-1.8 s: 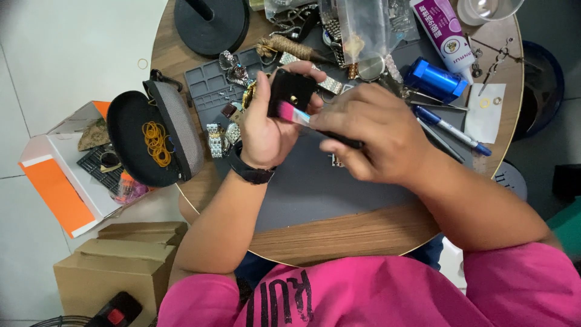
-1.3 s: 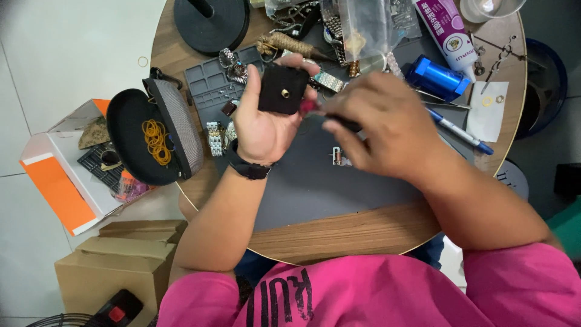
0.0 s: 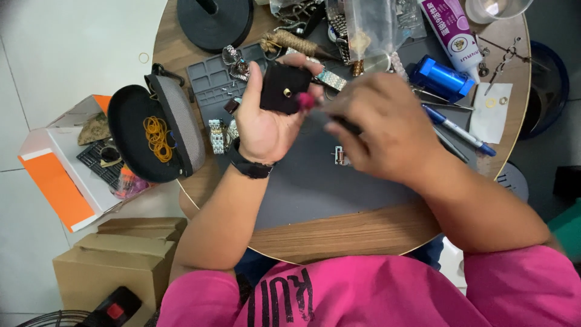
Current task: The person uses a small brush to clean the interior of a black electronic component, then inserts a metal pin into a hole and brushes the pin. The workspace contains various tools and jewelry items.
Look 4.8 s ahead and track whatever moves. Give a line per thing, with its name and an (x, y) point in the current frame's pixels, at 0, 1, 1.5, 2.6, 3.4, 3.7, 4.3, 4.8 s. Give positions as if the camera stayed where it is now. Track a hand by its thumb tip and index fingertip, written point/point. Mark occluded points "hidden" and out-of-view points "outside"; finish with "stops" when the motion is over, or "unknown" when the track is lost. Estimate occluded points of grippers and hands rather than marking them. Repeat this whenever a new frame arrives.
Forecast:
black plastic clock movement housing: (285, 88) (288, 91) (287, 92) (294, 96) (297, 93) (282, 94) (275, 86) (283, 89)
small pink-bristled brush: (329, 113) (346, 103) (343, 107) (339, 98) (316, 138) (331, 113) (353, 132) (316, 201)
left hand: (253, 66)/(303, 61) (256, 67)/(308, 65) (253, 69)/(307, 68) (261, 74)/(320, 76) (264, 72)/(317, 70) (249, 81)/(301, 67) (246, 64)/(292, 57) (256, 66)/(301, 64)
right hand: (326, 124)/(323, 110) (350, 120)/(345, 104) (343, 111)/(343, 100) (351, 127)/(346, 105) (328, 158)/(316, 148) (334, 121)/(331, 111) (349, 136)/(357, 130) (335, 199)/(336, 196)

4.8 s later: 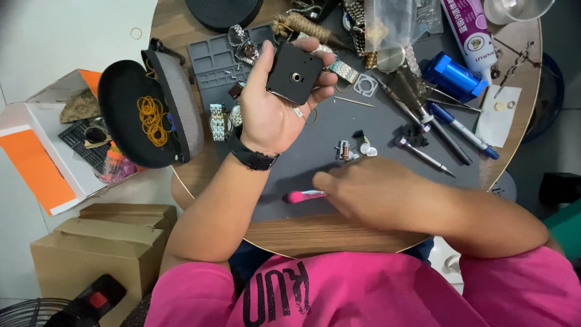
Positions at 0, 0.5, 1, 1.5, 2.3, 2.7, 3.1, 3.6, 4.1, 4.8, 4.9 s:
black plastic clock movement housing: (294, 74) (310, 80) (336, 78) (374, 62) (344, 80) (347, 96) (352, 93) (326, 63) (327, 70) (325, 74) (324, 74)
long metal contact pin: hidden hidden hidden hidden hidden hidden hidden (359, 74) (350, 84) (341, 84) (340, 84)
small bent metal contact pin: (298, 113) (306, 120) (308, 125) (308, 126) hidden hidden hidden hidden hidden hidden hidden
left hand: (267, 45)/(315, 47) (286, 50)/(333, 48) (293, 48)/(347, 65) (315, 65)/(351, 72) (325, 71)/(334, 77) (331, 81)/(341, 88) (333, 81)/(337, 90) (304, 58)/(302, 78) (309, 57)/(298, 85) (310, 56)/(312, 78) (310, 55)/(314, 77)
right hand: (337, 193)/(339, 190) (327, 115)/(322, 94) (348, 111)/(346, 73) (399, 67)/(383, 45) (390, 48)/(351, 47) (335, 101)/(325, 81) (347, 98)/(346, 96) (370, 60)/(376, 74) (371, 72)/(365, 64) (362, 78)/(366, 86) (362, 78)/(365, 87)

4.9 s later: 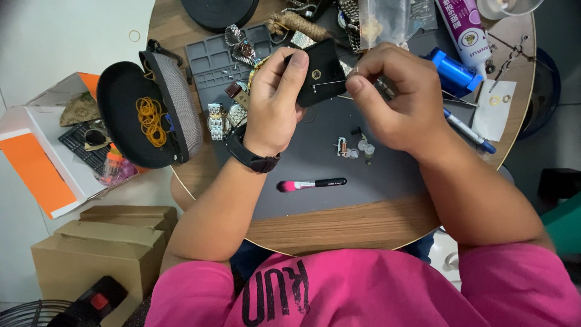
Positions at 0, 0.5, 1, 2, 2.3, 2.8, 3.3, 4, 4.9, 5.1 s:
black plastic clock movement housing: (317, 73) (316, 71) (315, 70) (321, 87) (324, 89) (324, 88) (323, 89) (326, 90) (328, 94) (328, 95)
long metal contact pin: (333, 83) (335, 85) (331, 84) (332, 99) (342, 85) (362, 69) (333, 82) (318, 103) (318, 109) (317, 110)
left hand: (302, 55)/(307, 76) (299, 54)/(307, 71) (298, 55)/(308, 71) (315, 67)/(332, 72) (333, 87)/(318, 113) (332, 87)/(342, 48) (323, 76)/(339, 63) (307, 64)/(347, 61) (312, 70)/(349, 67) (314, 70)/(349, 67)
right hand: (354, 76)/(358, 85) (355, 75)/(357, 82) (351, 80)/(355, 87) (345, 83)/(342, 79) (345, 80)/(340, 76) (366, 65)/(357, 75) (347, 83)/(338, 76) (333, 98)/(326, 93) (337, 100)/(322, 98) (337, 102)/(325, 101)

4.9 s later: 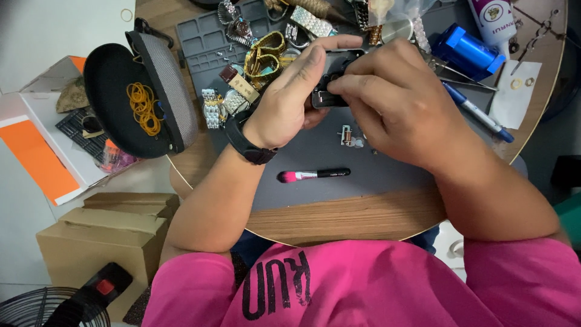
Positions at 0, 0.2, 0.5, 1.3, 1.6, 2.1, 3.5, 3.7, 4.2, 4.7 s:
black plastic clock movement housing: (337, 78) (337, 79) (337, 78) (336, 79) (336, 79) (336, 80) (307, 44) (307, 44) (317, 51) (318, 50)
small bent metal contact pin: hidden hidden hidden hidden hidden hidden (306, 103) (311, 100) (343, 85) (388, 65)
left hand: (320, 50)/(361, 45) (321, 50)/(361, 46) (320, 53)/(360, 46) (318, 50)/(360, 45) (320, 52)/(359, 47) (320, 53)/(359, 45) (267, 29)/(322, 35) (267, 28)/(319, 10) (280, 36)/(345, 34) (291, 44)/(319, 11)
right hand: (347, 85)/(330, 83) (346, 88)/(333, 85) (349, 87)/(333, 85) (350, 85)/(333, 85) (350, 86)/(331, 87) (345, 89)/(327, 90) (338, 98)/(356, 94) (324, 99)/(322, 92) (316, 106)/(309, 104) (378, 63)/(386, 59)

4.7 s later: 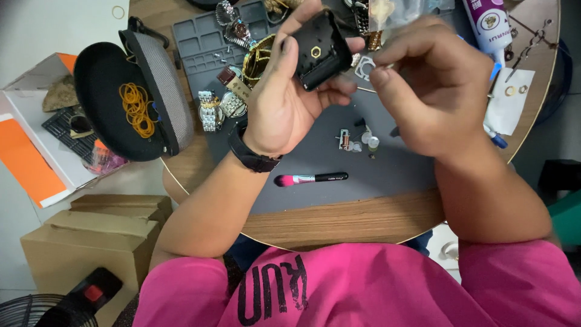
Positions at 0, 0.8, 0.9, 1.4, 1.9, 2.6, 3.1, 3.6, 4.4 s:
black plastic clock movement housing: (317, 51) (319, 63) (319, 63) (322, 64) (325, 67) stops
small bent metal contact pin: (386, 66) (347, 70) (347, 70) (349, 71) (348, 71) (348, 71) (348, 69) (350, 73) (358, 68)
left hand: (291, 44)/(318, 12) (322, 92)/(330, 23) (322, 94)/(329, 24) (324, 94)/(332, 24) (328, 97)/(337, 30) (331, 93)/(336, 29) (329, 92)/(332, 31) (330, 96)/(329, 36) (333, 98)/(330, 40)
right hand: (377, 65)/(384, 61) (357, 72)/(357, 72) (354, 71)/(357, 73) (359, 73)/(366, 77) (360, 73)/(360, 83) (359, 69)/(359, 79) (356, 69)/(371, 76) (355, 71)/(367, 84) (361, 65)/(365, 76)

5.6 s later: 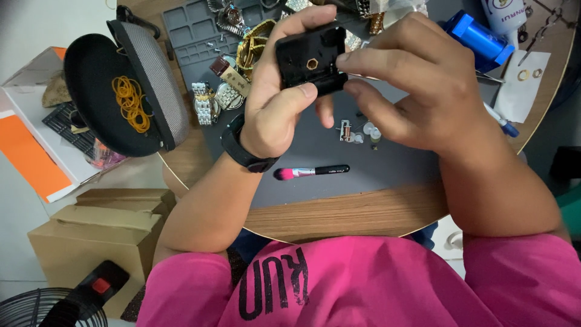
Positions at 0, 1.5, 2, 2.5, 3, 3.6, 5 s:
left hand: (314, 89)/(327, 17) (313, 82)/(321, 17) (315, 88)/(328, 19) (318, 82)/(332, 20) (322, 82)/(339, 23) (316, 83)/(334, 23) (315, 85)/(332, 22)
right hand: (347, 76)/(343, 63) (347, 74)/(347, 49) (359, 66)/(352, 56) (347, 72)/(342, 44) (350, 73)/(351, 61) (342, 75)/(338, 60) (407, 53)/(358, 64)

